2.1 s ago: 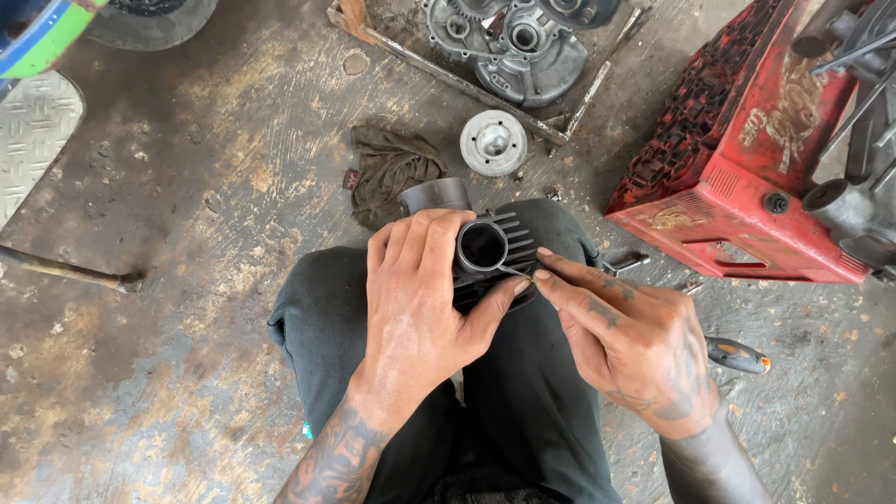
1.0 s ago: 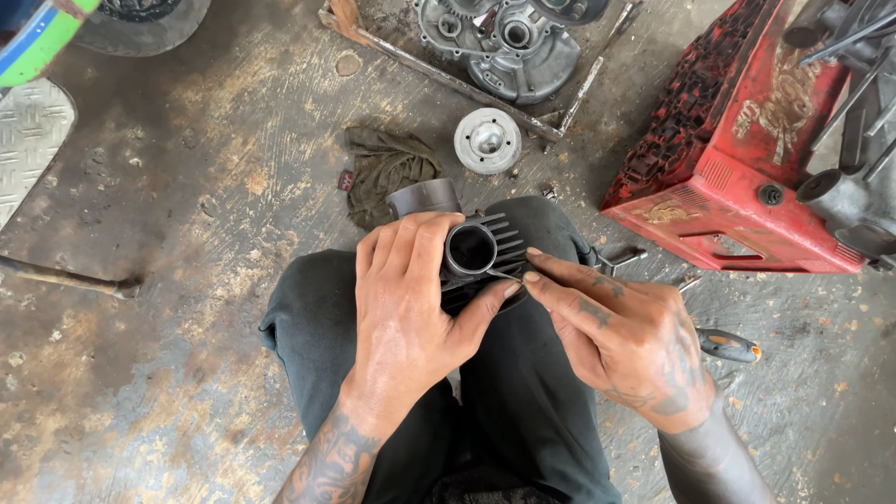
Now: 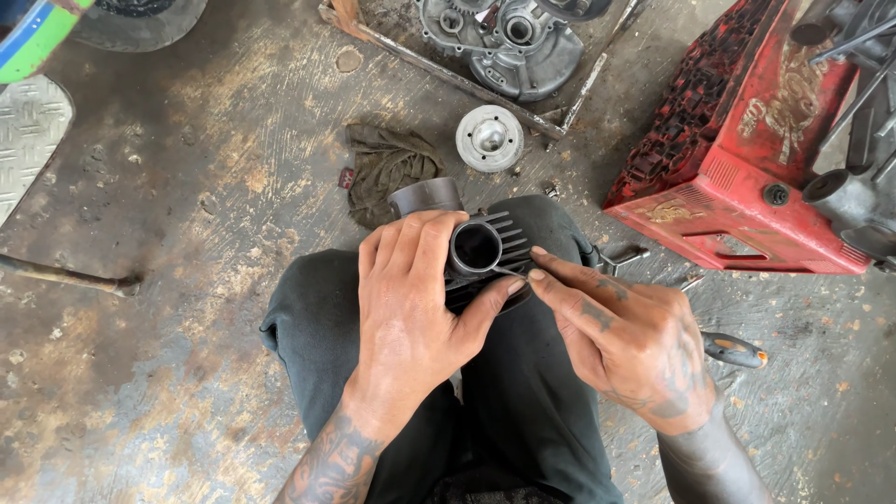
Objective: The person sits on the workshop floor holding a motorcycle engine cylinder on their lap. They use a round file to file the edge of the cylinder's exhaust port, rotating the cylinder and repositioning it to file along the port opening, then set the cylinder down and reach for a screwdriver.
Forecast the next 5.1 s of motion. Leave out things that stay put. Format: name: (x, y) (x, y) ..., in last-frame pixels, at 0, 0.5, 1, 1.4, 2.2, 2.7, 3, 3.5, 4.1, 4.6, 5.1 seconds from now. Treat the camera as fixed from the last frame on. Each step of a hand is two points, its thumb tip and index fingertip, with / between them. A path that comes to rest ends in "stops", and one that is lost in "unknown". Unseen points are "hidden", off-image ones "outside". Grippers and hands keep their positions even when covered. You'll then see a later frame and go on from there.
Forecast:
left hand: (515, 282)/(467, 217) (512, 278)/(464, 219) (509, 284)/(465, 220) (511, 281)/(464, 219) (512, 278)/(465, 222) (509, 288)/(468, 223) (510, 291)/(470, 221) (512, 275)/(468, 224) (507, 288)/(469, 228) (508, 283)/(467, 231) (506, 282)/(469, 251)

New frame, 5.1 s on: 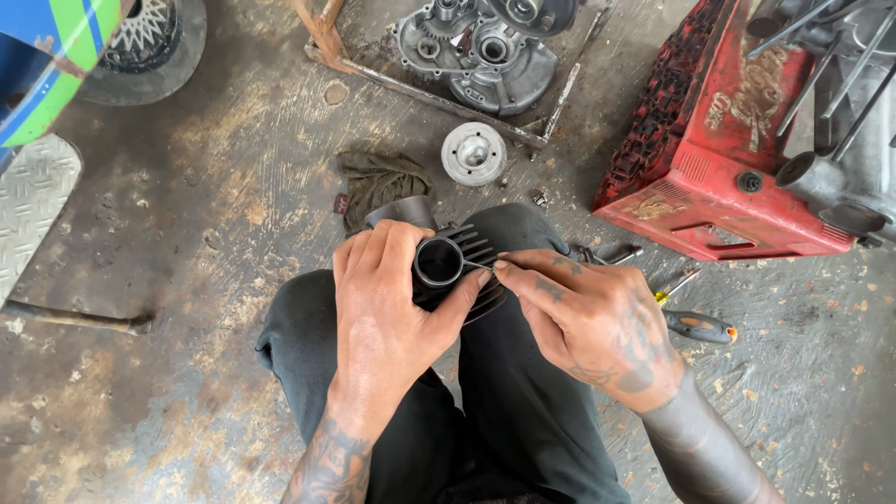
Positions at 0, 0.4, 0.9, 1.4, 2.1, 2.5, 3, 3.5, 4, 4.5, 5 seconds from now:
round file with black and orange handle: (490, 267) (491, 274) (508, 320) (501, 343) (500, 337) (497, 337) (504, 319) (508, 283) (504, 286) (508, 284) (502, 276)
left hand: (477, 278)/(438, 251) (477, 288)/(435, 246) (459, 311)/(431, 241) (445, 293)/(429, 234) (450, 313)/(458, 253) (430, 323)/(416, 333) (460, 317)/(405, 228) (500, 300)/(424, 240) (500, 295)/(425, 236) (502, 292)/(430, 237) (492, 284)/(426, 237)
right hand: (528, 292)/(504, 267) (530, 299)/(506, 274) (546, 334)/(528, 317) (538, 350)/(518, 340) (527, 341)/(514, 333) (525, 345)/(512, 336) (527, 331)/(518, 321) (536, 295)/(520, 276) (535, 301)/(520, 281) (536, 298)/(521, 281) (531, 293)/(514, 275)

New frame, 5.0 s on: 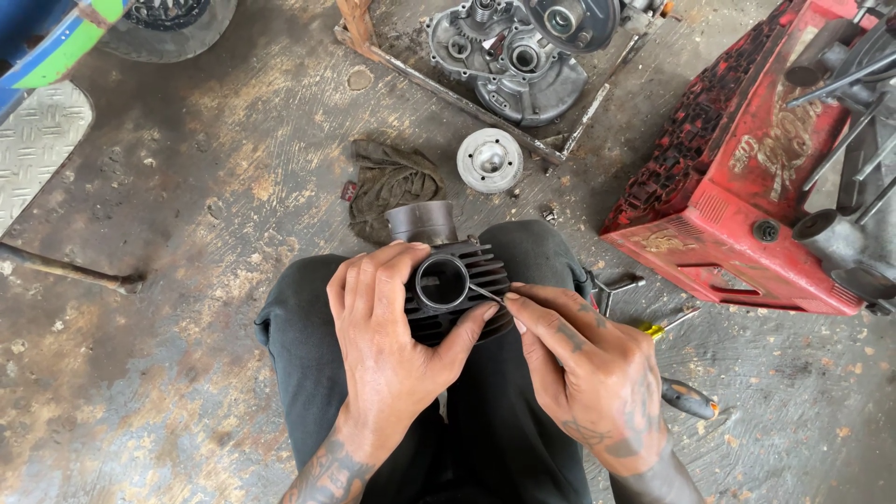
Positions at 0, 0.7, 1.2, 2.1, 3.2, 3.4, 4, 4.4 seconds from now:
right hand: (527, 320)/(512, 300) (543, 328)/(520, 307) (539, 323)/(522, 306) (536, 333)/(513, 306) (536, 338)/(512, 313) (529, 332)/(511, 308) (533, 337)/(513, 312) (528, 325)/(510, 307)

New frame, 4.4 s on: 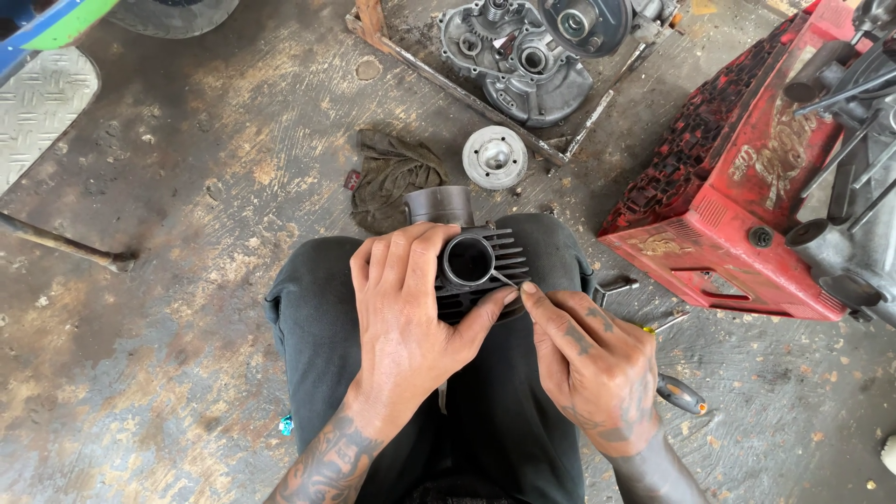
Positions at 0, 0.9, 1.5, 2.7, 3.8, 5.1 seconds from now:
round file with black and orange handle: (517, 287) (519, 300) (527, 304) (518, 299) (512, 311) (513, 308)
left hand: (511, 291)/(459, 229) (511, 306)/(460, 230) (519, 312)/(458, 228) (513, 304)/(460, 232) (511, 325)/(447, 220) (500, 323)/(440, 235)
right hand: (541, 310)/(527, 290) (553, 325)/(531, 301) (564, 322)/(538, 303) (555, 323)/(527, 298) (551, 335)/(524, 310) (559, 325)/(522, 307)

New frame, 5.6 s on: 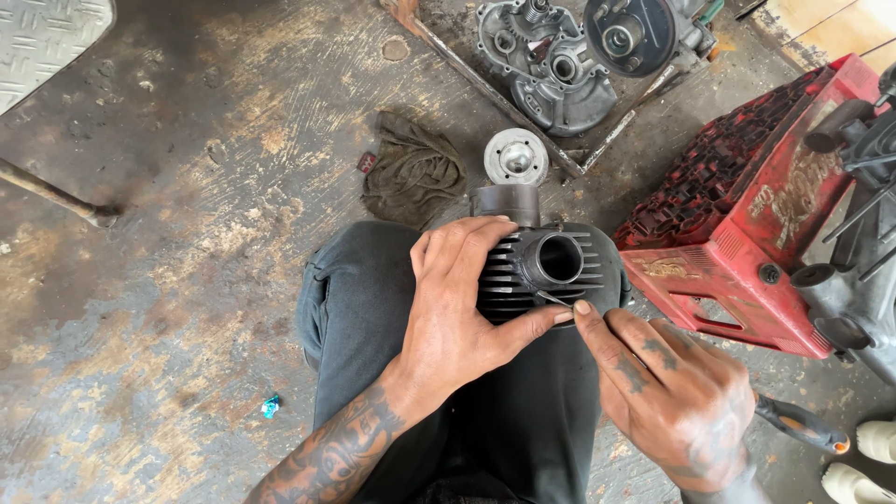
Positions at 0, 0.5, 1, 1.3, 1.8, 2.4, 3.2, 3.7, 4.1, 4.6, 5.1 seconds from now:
black finned engine cylinder: (529, 266) (530, 271) (532, 273) (532, 274) (531, 276) (531, 275) (529, 280) (531, 285) (532, 284) (535, 295) (534, 292)
round file with black and orange handle: (570, 307) (561, 304) (559, 313) (557, 310) (560, 316) (562, 317) (562, 316) (558, 322) (561, 323) (557, 325) (549, 318)
left hand: (563, 319)/(517, 226) (551, 318)/(518, 234) (553, 326)/(517, 232) (554, 325)/(520, 236) (559, 330)/(521, 237) (558, 326)/(521, 237) (557, 325)/(517, 243) (554, 335)/(518, 245) (559, 338)/(522, 247) (552, 342)/(524, 255) (544, 326)/(521, 253)
right hand: (615, 335)/(585, 304) (598, 324)/(575, 299) (591, 339)/(577, 311) (595, 340)/(572, 309) (598, 350)/(573, 311) (605, 351)/(580, 313) (600, 355)/(576, 319) (597, 356)/(573, 319) (596, 362)/(576, 321) (589, 363)/(572, 325) (570, 355)/(561, 314)

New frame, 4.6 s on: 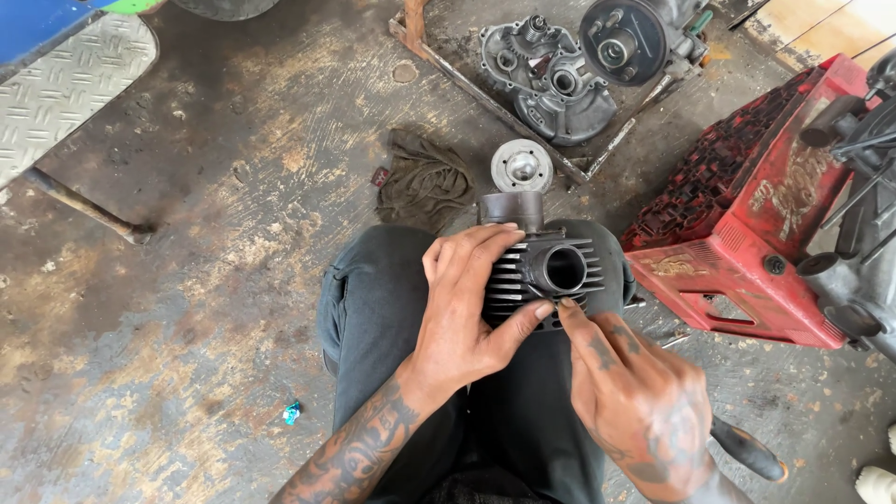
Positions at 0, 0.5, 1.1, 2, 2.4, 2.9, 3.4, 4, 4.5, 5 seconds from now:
round file with black and orange handle: (556, 301) (547, 293) (557, 308) (551, 294) (560, 302) (557, 298) (576, 303) (596, 289) (708, 330) hidden
left hand: (550, 312)/(522, 234) (543, 300)/(519, 233) (553, 316)/(519, 230) (550, 303)/(519, 230) (558, 310)/(520, 228) (554, 307)/(519, 230) (566, 314)/(526, 231) (555, 315)/(519, 234) (546, 327)/(499, 225) unknown
right hand: (587, 336)/(569, 299) (569, 329)/(558, 287) (584, 339)/(572, 304) (576, 333)/(563, 291) (583, 347)/(572, 300) (579, 337)/(568, 297) (602, 329)/(590, 300) (613, 312)/(606, 291) (703, 346)/(706, 334) (605, 361)/(607, 356)

